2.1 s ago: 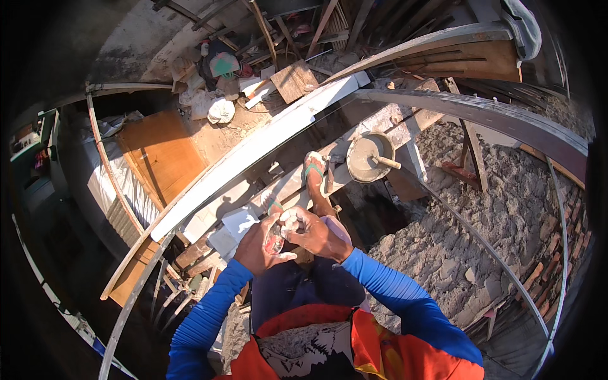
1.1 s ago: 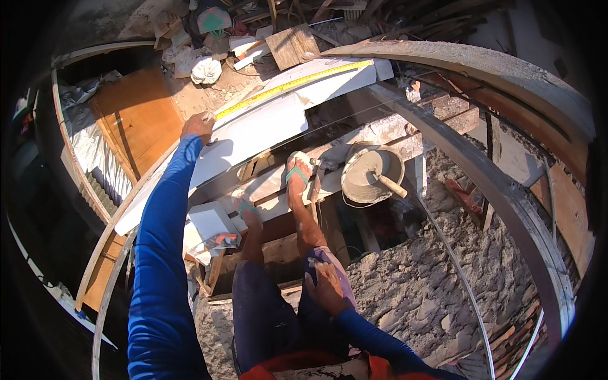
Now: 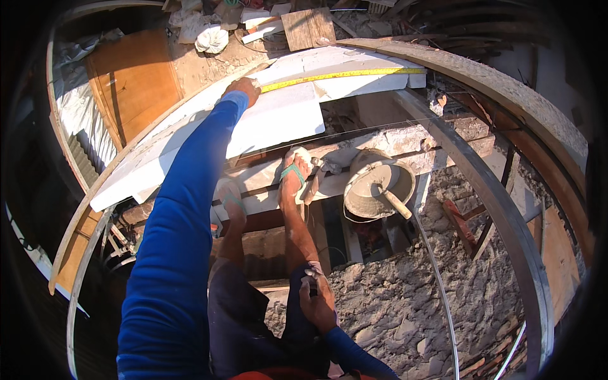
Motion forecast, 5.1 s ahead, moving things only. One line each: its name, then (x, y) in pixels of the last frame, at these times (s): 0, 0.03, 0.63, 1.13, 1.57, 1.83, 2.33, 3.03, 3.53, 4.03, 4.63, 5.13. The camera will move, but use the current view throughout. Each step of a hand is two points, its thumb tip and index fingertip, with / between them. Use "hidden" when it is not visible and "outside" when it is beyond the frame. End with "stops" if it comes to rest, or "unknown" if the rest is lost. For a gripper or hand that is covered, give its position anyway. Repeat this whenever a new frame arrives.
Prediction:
tape measure with yellow blade: (254, 86) (253, 87) (252, 87) (191, 192) (164, 272) (216, 291) (224, 257) (227, 252) (227, 252) (226, 257) (250, 284) (225, 303)
left hand: (260, 90)/(249, 85) (259, 90)/(248, 84) (259, 88)/(250, 84) (187, 70)/(184, 58) (164, 267)/(165, 265) (214, 289)/(217, 288) (223, 255)/(225, 255) (225, 248)/(229, 248) (224, 250)/(228, 249) (223, 255)/(226, 253) (249, 282)/(253, 281) (226, 300)/(231, 299)
right hand: (306, 285)/(312, 278) (306, 284)/(312, 277) (309, 283)/(315, 274) (316, 275)/(319, 267) (318, 263)/(330, 252) (311, 263)/(318, 254) (282, 261)/(286, 250) (268, 258)/(270, 249) (271, 256)/(274, 247) (264, 256)/(267, 247) (273, 268)/(276, 260) (282, 275)/(286, 266)

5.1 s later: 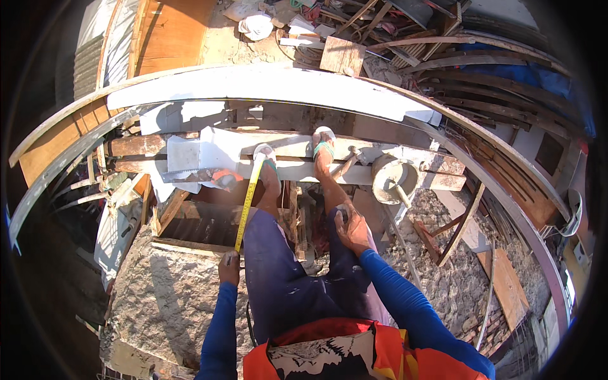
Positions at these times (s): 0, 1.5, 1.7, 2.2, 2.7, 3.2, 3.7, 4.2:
tape measure with yellow blade: (231, 257) (240, 206) (260, 226) (272, 242) (278, 248) (275, 244) (321, 291) outside
left hand: (235, 253)/(239, 255) (250, 202)/(245, 182) (280, 231)/(268, 204) (280, 252)/(276, 224) (240, 230)/(239, 214) (236, 223)/(235, 206) (236, 187)/(243, 179) (248, 163)/(260, 164)
right hand: (339, 215)/(342, 208) (267, 231)/(266, 224) (262, 227)/(264, 215) (268, 245)/(273, 234) (269, 251)/(287, 240) (269, 244)/(286, 236) (315, 290)/(330, 290) outside

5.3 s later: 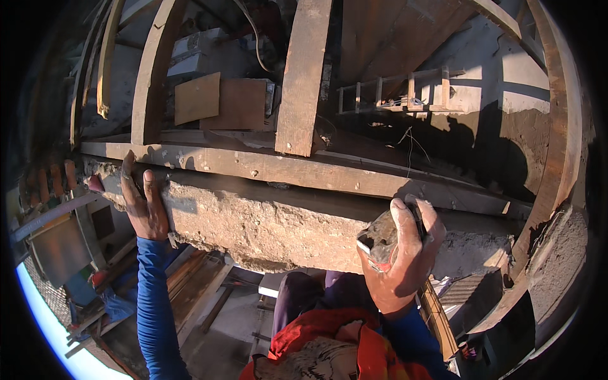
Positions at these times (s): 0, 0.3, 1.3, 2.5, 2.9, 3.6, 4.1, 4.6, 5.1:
tape measure with yellow blade: (385, 237) (385, 253) (413, 237) (252, 264) (268, 327) (324, 330) (343, 303) (348, 302) (349, 301)
left hand: (146, 172)/(130, 155) (142, 176)/(136, 160) (164, 169)/(141, 154) (356, 325)/(350, 316) (308, 335)/(307, 330) (316, 335)/(324, 327) (335, 309)/(344, 300) (339, 310)/(346, 299) (344, 307)/(347, 300)
right hand: (369, 233)/(394, 204) (375, 242)/(391, 226) (408, 222)/(428, 199) (247, 263)/(230, 244) (272, 330)/(271, 325) (279, 317)/(277, 314) (284, 319)/(289, 317) (283, 314)/(286, 312) (282, 313)/(283, 311)

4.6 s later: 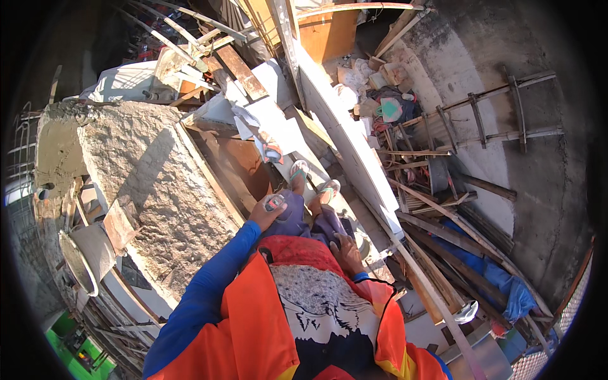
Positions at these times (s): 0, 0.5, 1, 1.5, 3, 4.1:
tape measure with yellow blade: (274, 202) (278, 196) (286, 208) (271, 190) (306, 237) (319, 218)
hand saw with orange and grey handle: (261, 137) (261, 137) (261, 137) (261, 137) (302, 234) (298, 236)
left hand: (284, 206)/(279, 198) (286, 195)/(283, 192) (292, 207)/(285, 204) (278, 188)/(270, 191) (296, 235)/(318, 243) (315, 217)/(321, 225)
right hand: (333, 244)/(338, 234) (345, 235)/(350, 227) (295, 181)/(298, 174) (272, 161)/(281, 162) (306, 241)/(306, 247) (299, 244)/(297, 244)

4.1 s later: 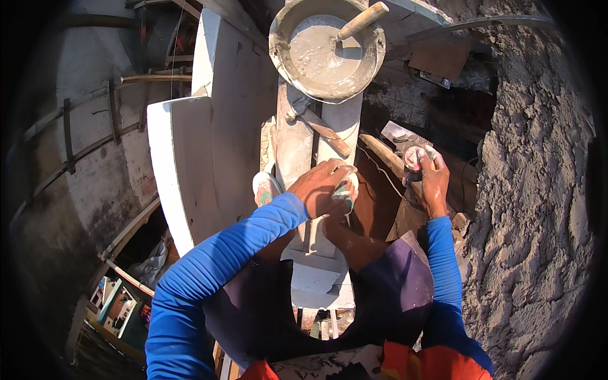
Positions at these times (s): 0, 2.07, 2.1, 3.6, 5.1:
tape measure with yellow blade: (342, 188) (271, 103) (270, 101) (249, 90) (243, 92)
hand saw with orange and grey handle: (405, 144) (416, 133) (416, 133) (407, 141) (416, 139)
left hand: (347, 199)/(352, 166) (274, 103)/(276, 97) (274, 102)/(275, 95) (255, 87)/(250, 83) (251, 91)/(243, 89)
right hand: (421, 154)/(422, 148) (433, 131)/(433, 132) (433, 131)/(434, 133) (421, 143)/(422, 143) (425, 138)/(429, 139)

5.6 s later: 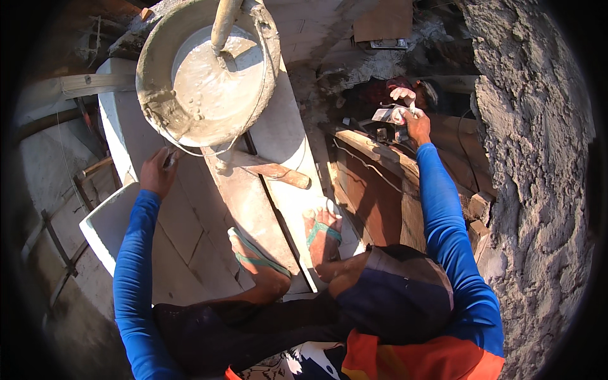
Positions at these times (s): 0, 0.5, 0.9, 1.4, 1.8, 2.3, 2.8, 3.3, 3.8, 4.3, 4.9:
tape measure with yellow blade: (169, 159) (164, 163) (164, 161) (157, 139) (155, 129) (157, 127) (151, 132) (151, 136) (153, 144) (154, 144) (161, 141)
hand saw with orange and grey handle: (390, 115) (392, 111) (393, 111) (389, 95) hidden hidden hidden hidden hidden hidden hidden
left hand: (176, 156)/(169, 155) (169, 160)/(164, 158) (170, 157)/(165, 153) (163, 137)/(159, 130) (161, 132)/(156, 122) (163, 131)/(156, 119) (159, 135)/(154, 122) (158, 140)/(153, 129) (160, 147)/(154, 135) (160, 149)/(157, 138) (166, 148)/(163, 135)
right hand: (403, 111)/(410, 110) (401, 106)/(413, 107) (403, 104)/(416, 102) (387, 121)/(399, 101) (357, 189)/(351, 164) (352, 203)/(346, 182) (358, 169)/(352, 150) (350, 171)/(348, 154) (342, 167)/(339, 150) (343, 162)/(339, 145) (343, 159)/(338, 142)

